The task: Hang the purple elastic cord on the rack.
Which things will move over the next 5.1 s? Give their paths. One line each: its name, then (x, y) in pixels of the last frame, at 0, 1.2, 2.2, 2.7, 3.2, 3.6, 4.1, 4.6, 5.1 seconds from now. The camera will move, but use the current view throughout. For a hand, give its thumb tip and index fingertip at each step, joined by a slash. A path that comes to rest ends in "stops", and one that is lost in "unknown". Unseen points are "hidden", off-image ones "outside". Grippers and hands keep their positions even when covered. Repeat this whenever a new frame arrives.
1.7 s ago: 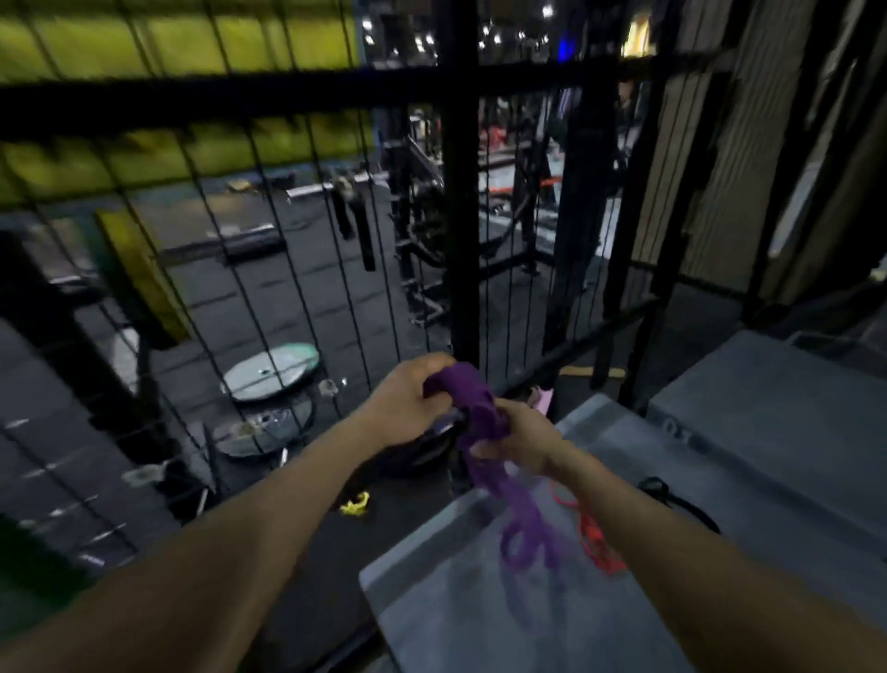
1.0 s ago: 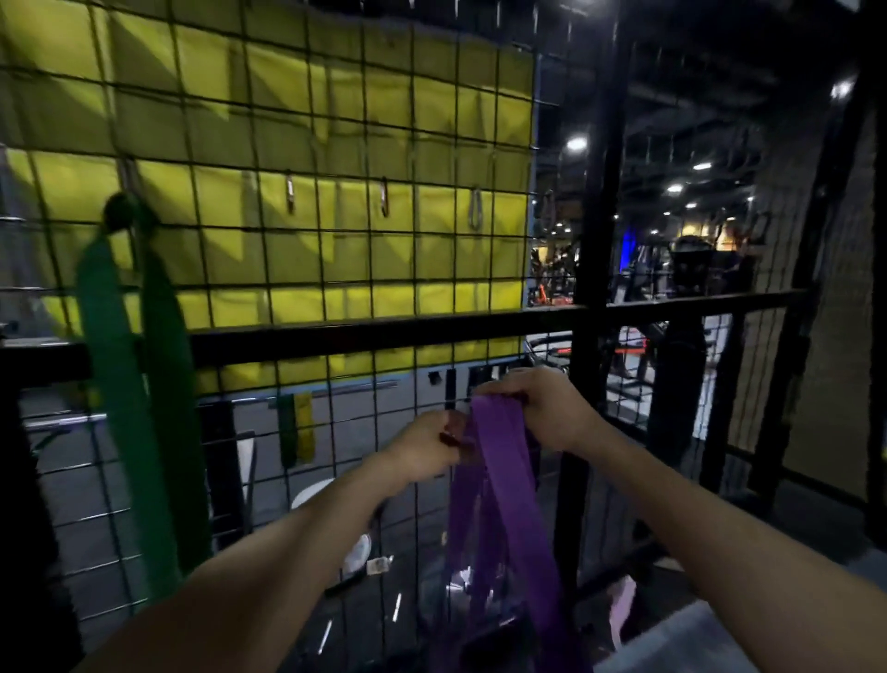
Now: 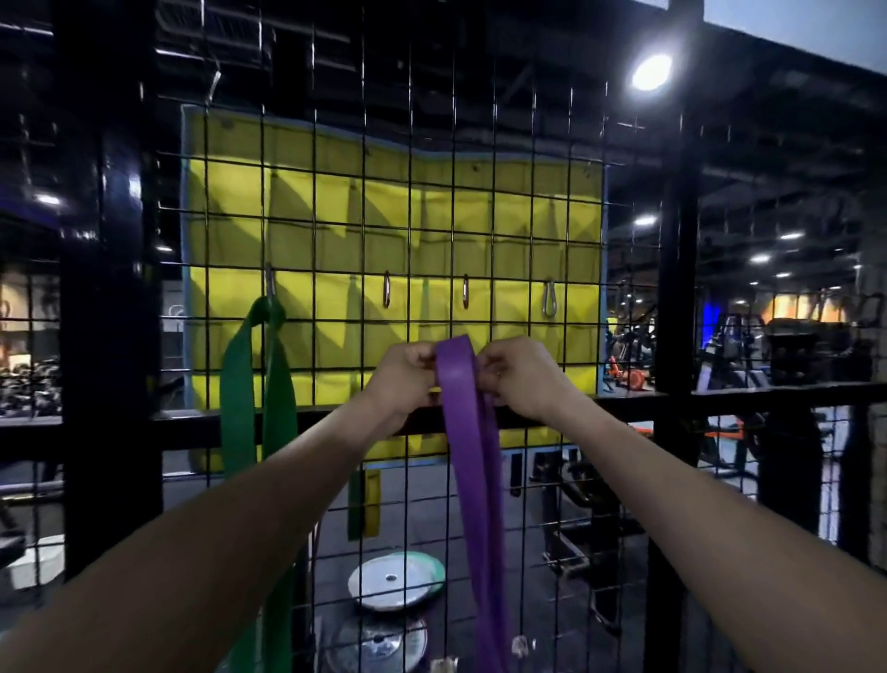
purple elastic band: (477, 486) (381, 408) (365, 384) (363, 383) (359, 385) (353, 387) (351, 388) (379, 389) (355, 405)
red carabiner: (387, 290) (387, 290) (371, 294) (371, 292) (374, 294) (366, 293) (364, 293) (363, 283) (368, 284)
left hand: (460, 372)/(471, 360) (374, 292)/(378, 291) (363, 273)/(366, 271) (363, 260)/(367, 260) (359, 273)/(365, 274) (348, 261)/(351, 262) (354, 256)/(354, 265) (361, 275)/(351, 287) (357, 293)/(363, 300)
right hand: (480, 377)/(475, 380) (405, 287)/(404, 297) (366, 282)/(383, 284) (368, 292)/(372, 287) (360, 272)/(369, 285) (353, 277)/(367, 285) (357, 275)/(372, 285) (357, 274)/(380, 286) (357, 281)/(375, 287)

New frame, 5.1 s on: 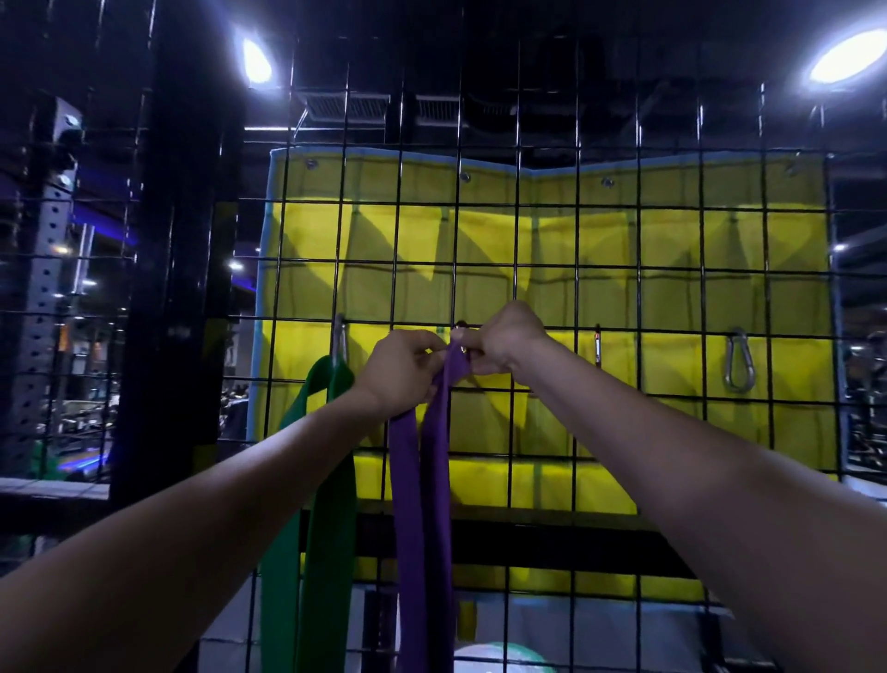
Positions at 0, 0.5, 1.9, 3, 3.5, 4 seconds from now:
purple elastic band: (434, 506) (466, 502) (493, 508) (494, 507) (491, 504) (519, 553)
left hand: (443, 351)/(451, 359) (448, 353)/(451, 367) (451, 356)/(473, 356) (456, 344)/(474, 347) (443, 341)/(461, 338) (459, 376)/(464, 346)
right hand: (444, 334)/(469, 341) (451, 331)/(468, 340) (462, 336)/(464, 348) (468, 351)/(463, 356) (461, 340)/(462, 354) (508, 364)/(497, 336)

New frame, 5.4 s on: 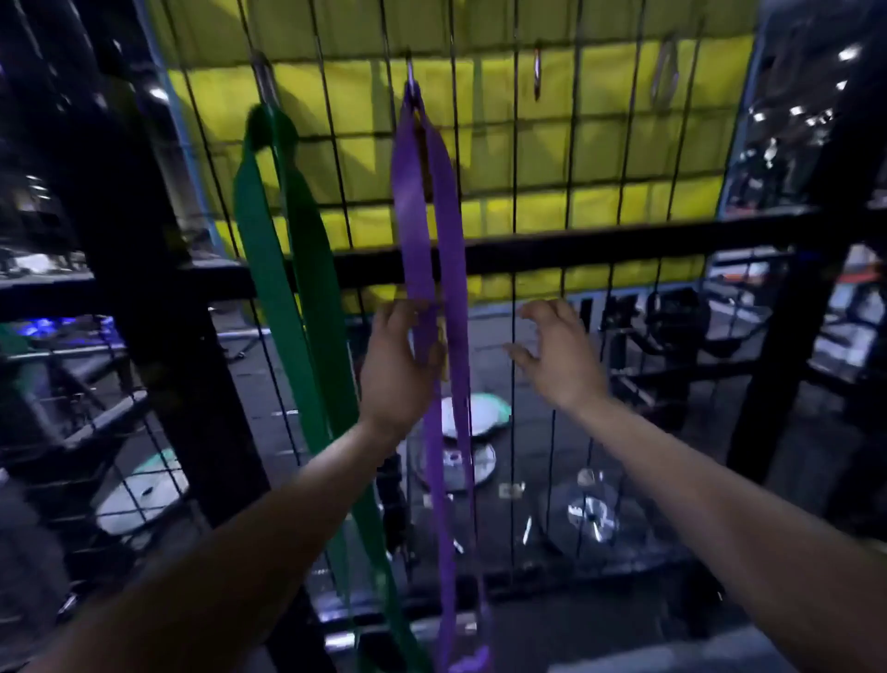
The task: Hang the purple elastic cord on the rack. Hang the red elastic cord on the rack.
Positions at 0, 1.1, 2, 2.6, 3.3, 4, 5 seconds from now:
red elastic band: hidden outside outside outside (791, 608) (712, 599) (563, 391)
left hand: (436, 343)/(431, 307) outside outside outside (769, 527)/(749, 525) (706, 316)/(721, 326) (589, 185)/(607, 186)
right hand: (511, 341)/(519, 308) outside outside outside outside (821, 379)/(814, 377) (703, 218)/(699, 224)

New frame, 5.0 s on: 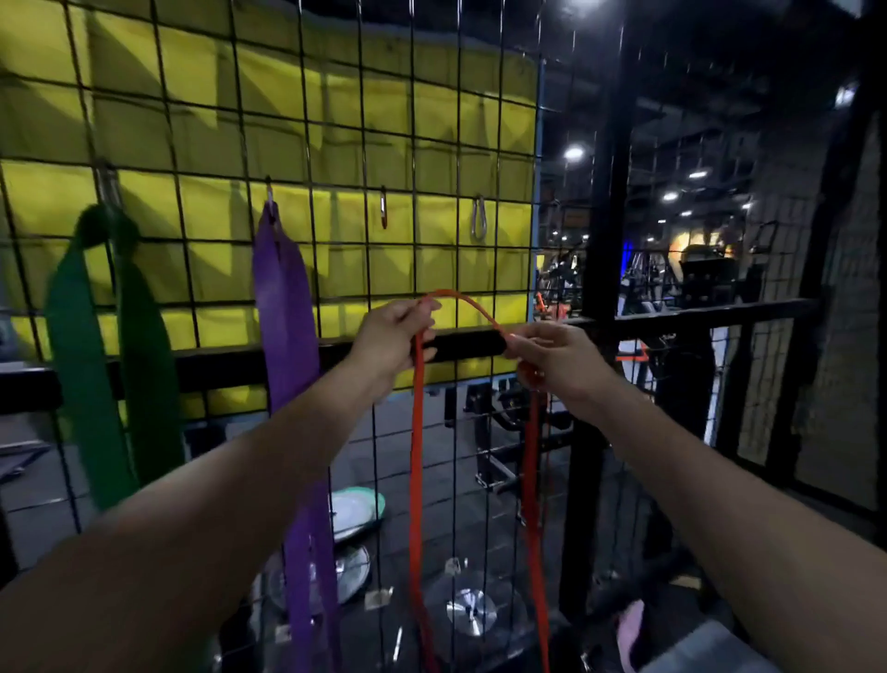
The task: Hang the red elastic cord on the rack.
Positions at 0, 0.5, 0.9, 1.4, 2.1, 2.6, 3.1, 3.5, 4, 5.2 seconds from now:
red elastic band: (417, 486) (386, 380) (380, 331) (388, 317) (397, 319) (404, 323) (404, 321) (410, 326) (416, 360) (387, 483)
left hand: (426, 307)/(441, 308) (376, 219)/(381, 219) (358, 198)/(363, 196) (367, 196)/(370, 192) (379, 184)/(377, 185) (377, 181)/(374, 187) (383, 185)/(376, 190) (378, 209)/(378, 212) (384, 238)/(382, 219) (392, 492)/(386, 468)
right hand: (508, 337)/(505, 342) (418, 235)/(413, 248) (373, 197)/(386, 214) (379, 190)/(387, 200) (370, 191)/(383, 203) (373, 190)/(380, 202) (374, 192)/(380, 200) (375, 195)/(384, 200) (386, 216)/(390, 211) (449, 470)/(450, 476)

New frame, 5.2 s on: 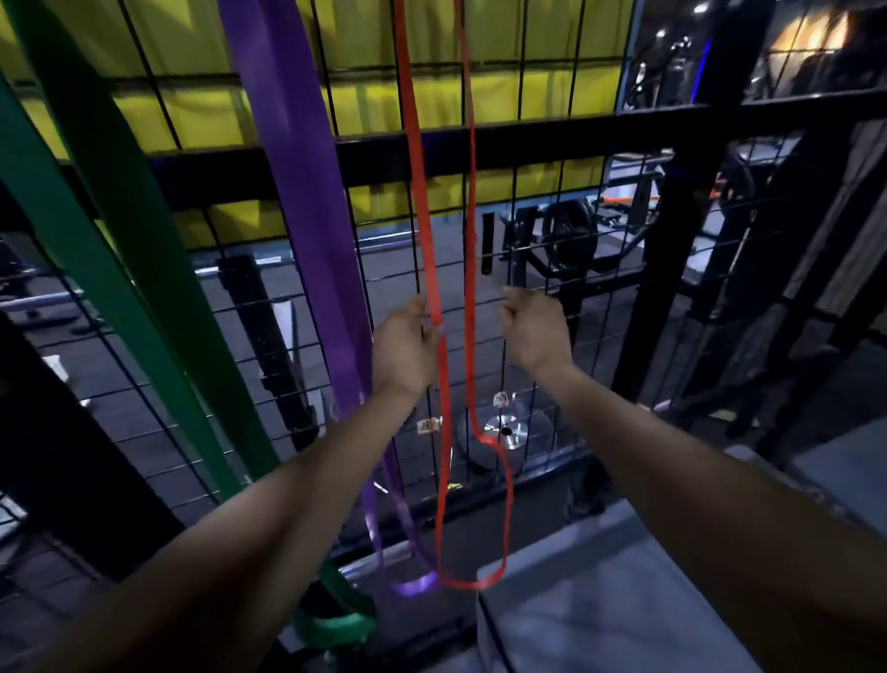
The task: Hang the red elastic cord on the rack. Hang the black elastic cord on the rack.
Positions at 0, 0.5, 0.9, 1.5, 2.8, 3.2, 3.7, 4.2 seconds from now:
black elastic band: hidden (863, 634) (863, 634) (863, 634) outside outside (772, 285) (479, 166)
left hand: (443, 329)/(434, 304) (581, 493)/(578, 459) (748, 625)/(738, 580) outside/(775, 649) outside outside (752, 85)/(761, 81) outside
right hand: (507, 305)/(506, 312) (647, 488)/(642, 477) (866, 672)/(859, 650) outside outside outside (861, 24)/(833, 22) outside

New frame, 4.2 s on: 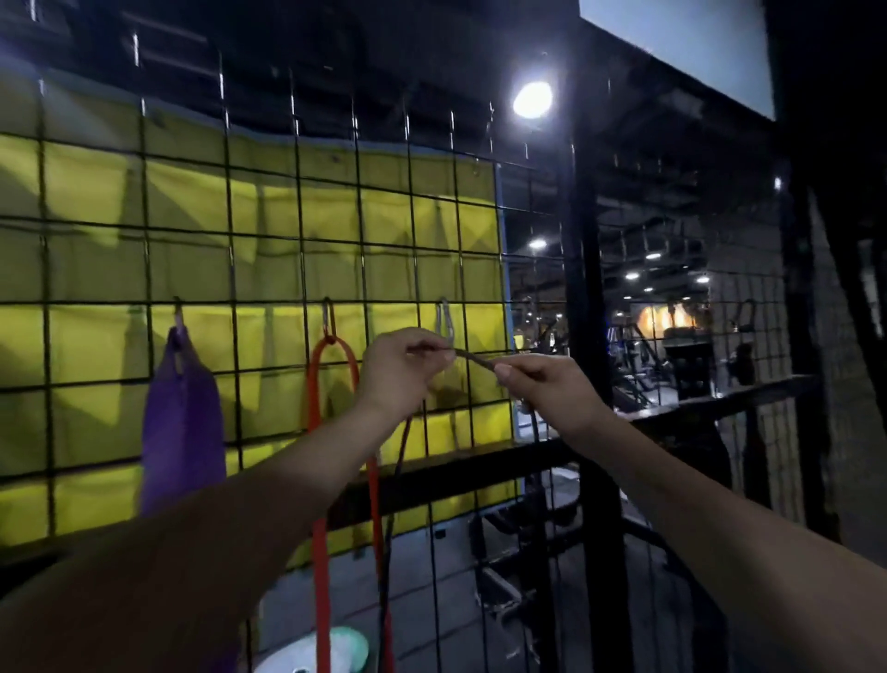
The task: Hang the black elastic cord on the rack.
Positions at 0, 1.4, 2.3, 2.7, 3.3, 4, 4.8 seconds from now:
black elastic band: (388, 513) (464, 430) (462, 433) (451, 433) (470, 437) (479, 449) (484, 651)
left hand: (451, 352)/(451, 346) (434, 313)/(432, 309) (426, 305)/(423, 309) (417, 306)/(414, 316) (425, 333)/(423, 340) (428, 357)/(431, 330) (442, 465)/(421, 404)
right hand: (497, 368)/(488, 362) (429, 304)/(432, 321) (417, 306)/(422, 321) (423, 307)/(435, 319) (415, 314)/(426, 329) (445, 322)/(438, 331) (491, 459)/(489, 427)

